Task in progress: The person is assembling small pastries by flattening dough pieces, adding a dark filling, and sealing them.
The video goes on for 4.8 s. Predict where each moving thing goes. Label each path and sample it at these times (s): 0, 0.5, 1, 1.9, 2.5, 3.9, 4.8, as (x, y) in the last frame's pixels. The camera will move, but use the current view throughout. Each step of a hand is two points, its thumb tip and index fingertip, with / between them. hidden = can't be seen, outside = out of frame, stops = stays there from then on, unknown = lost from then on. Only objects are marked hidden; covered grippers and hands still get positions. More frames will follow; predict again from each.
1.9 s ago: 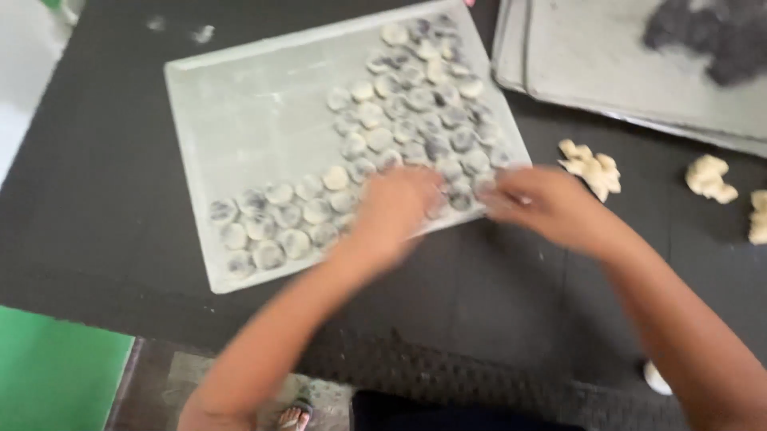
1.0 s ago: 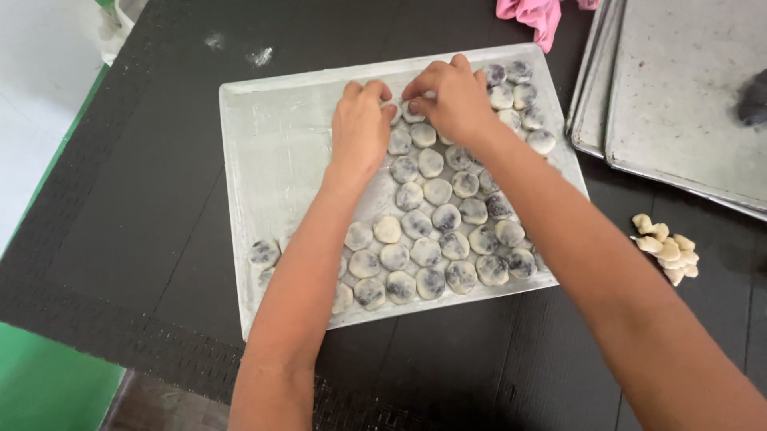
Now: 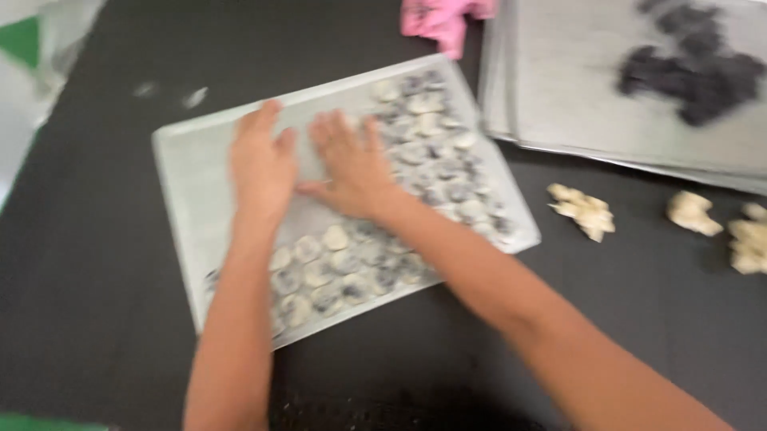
filled dough pastry: hidden hidden outside (355, 96) hidden (444, 120) (444, 120)
right hand: (300, 185)/(316, 124) (606, 324)/(620, 291) outside (360, 88)/(352, 76) (328, 130)/(345, 89) (760, 349)/(751, 339) outside

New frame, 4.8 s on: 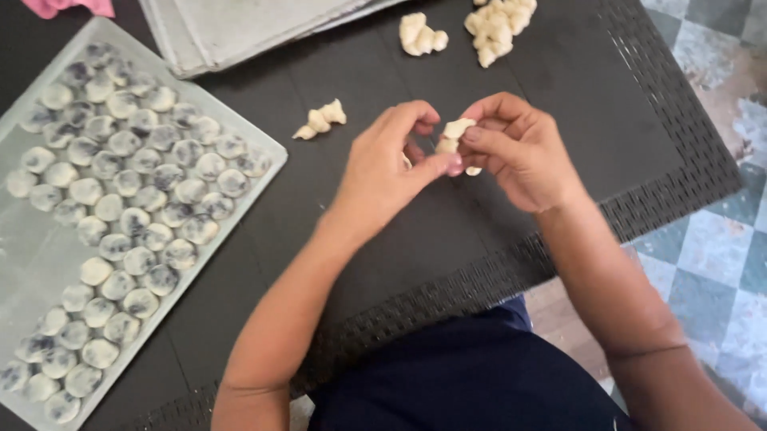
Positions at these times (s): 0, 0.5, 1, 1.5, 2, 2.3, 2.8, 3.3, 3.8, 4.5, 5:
small dough piece: (457, 129) (496, 197) stops
small dough piece: (473, 169) (473, 169) (473, 169) (477, 166) (497, 157) (481, 162) (491, 158) stops
small dough piece: (406, 168) (406, 168) (406, 168) (409, 166) (457, 171) (451, 169) stops
small dough piece: hidden hidden hidden hidden hidden hidden (331, 113) (435, 108) (445, 135) (449, 132) (451, 129)
small dough piece: hidden hidden hidden hidden hidden hidden hidden hidden (331, 124) (414, 137) (414, 137)
small dough piece: hidden hidden hidden hidden hidden hidden (315, 120) (383, 166) (383, 166) (408, 169) (398, 173)
left hand: (450, 153)/(434, 130) (456, 208)/(459, 202) (399, 186)/(418, 169) (405, 170)/(406, 162) (454, 168)/(454, 166) (382, 153)/(389, 132) (318, 131)/(312, 117) (371, 150)/(387, 143) (318, 123)/(327, 117) (399, 164)/(400, 166) (291, 141)/(295, 125)
right hand: (468, 133)/(468, 123) (508, 197)/(503, 191) (493, 129)/(453, 102) (467, 175)/(479, 157) (511, 131)/(495, 118) (484, 99)/(467, 81) (366, 124)/(352, 94) (436, 108)/(439, 105) (432, 68)/(423, 54) (404, 112)/(416, 119) (377, 115)/(366, 102)

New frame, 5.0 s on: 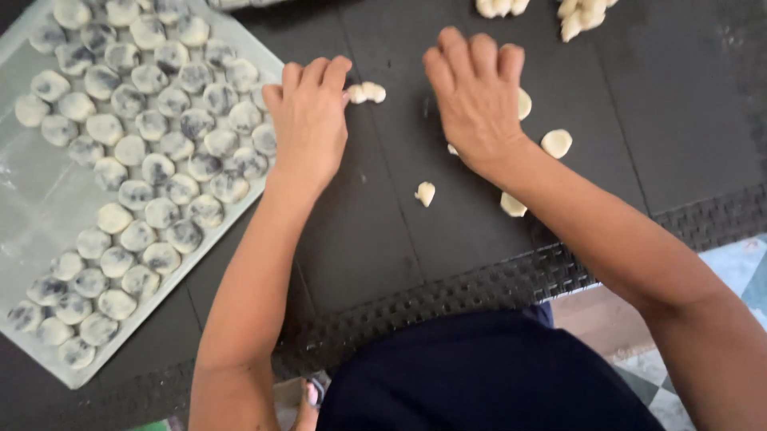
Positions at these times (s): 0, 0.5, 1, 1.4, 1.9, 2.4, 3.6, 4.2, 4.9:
small dough piece: (374, 92) (380, 79) (466, 193) stops
small dough piece: (356, 93) (347, 102) (417, 173) (387, 182) (419, 157) stops
small dough piece: hidden hidden hidden hidden hidden hidden (581, 23) (663, 101) (648, 117)
left hand: (342, 99)/(350, 80) (337, 111)/(339, 105) (405, 174)/(418, 173) (372, 177)/(380, 180) (401, 151)/(413, 151) (381, 86)/(398, 64) outside (573, 6)/outside (581, 146)/(609, 123)
right hand: (448, 80)/(438, 63) (386, 79)/(385, 78) (487, 163)/(462, 145) (415, 133)/(404, 118) (425, 83)/(407, 48) (501, 26)/(505, 4) (576, 29)/(613, 14) (689, 93)/(692, 80) (633, 142)/(637, 131)

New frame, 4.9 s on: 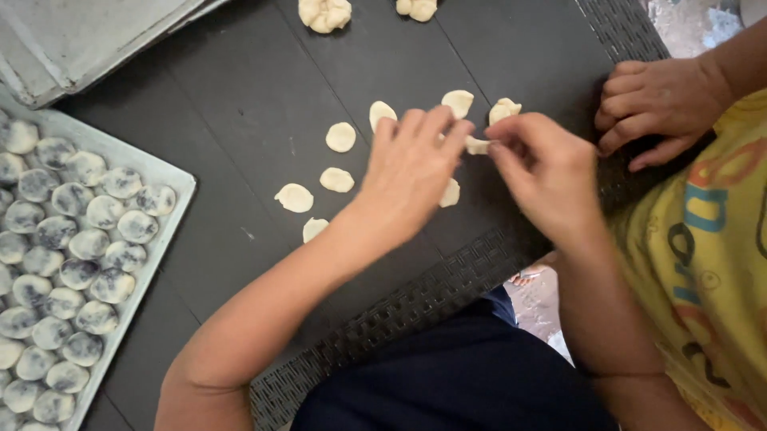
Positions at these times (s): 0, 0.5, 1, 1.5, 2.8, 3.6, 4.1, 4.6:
small dough piece: (505, 111) (505, 111) (505, 111) (506, 107) (528, 117) stops
small dough piece: hidden hidden hidden hidden (467, 77) (478, 81) (484, 84) (489, 79)
left hand: (447, 157)/(461, 132) (414, 155)/(428, 147) (402, 166)/(416, 150) (400, 176)/(416, 161) (483, 75)/(493, 65) (369, 70)/(385, 30) (255, 10)/outside outside
right hand: (491, 144)/(490, 133) (481, 144)/(480, 141) (486, 114)/(496, 90) (512, 106)/(514, 98) (555, 73)/(548, 72) (493, 62)/(472, 25) outside outside

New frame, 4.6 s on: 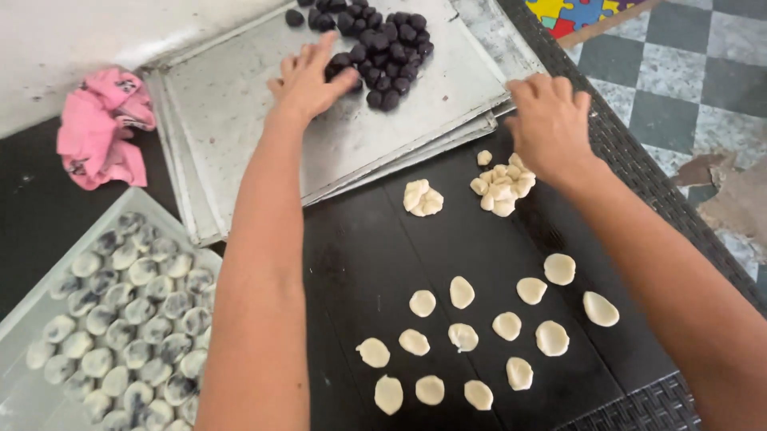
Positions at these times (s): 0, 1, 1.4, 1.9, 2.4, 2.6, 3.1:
handful of dark purple filling balls: (339, 69) (349, 176) (471, 381) (455, 384) stops
dark purple filling ball: hidden hidden hidden (491, 315) (470, 306) (455, 346) (454, 361)
left hand: (351, 78)/(333, 39) (349, 199)/(347, 182) (454, 395)/(440, 390) (413, 332)/(416, 331) (377, 373)/(380, 369) (379, 379)/(379, 370) (410, 331)/(411, 332)
right hand: (506, 122)/(509, 84) (370, 192)/(381, 193) (484, 391)/(470, 358) (475, 322)/(476, 316) (463, 315)/(464, 302) (448, 348)/(451, 345) (458, 353)/(452, 341)

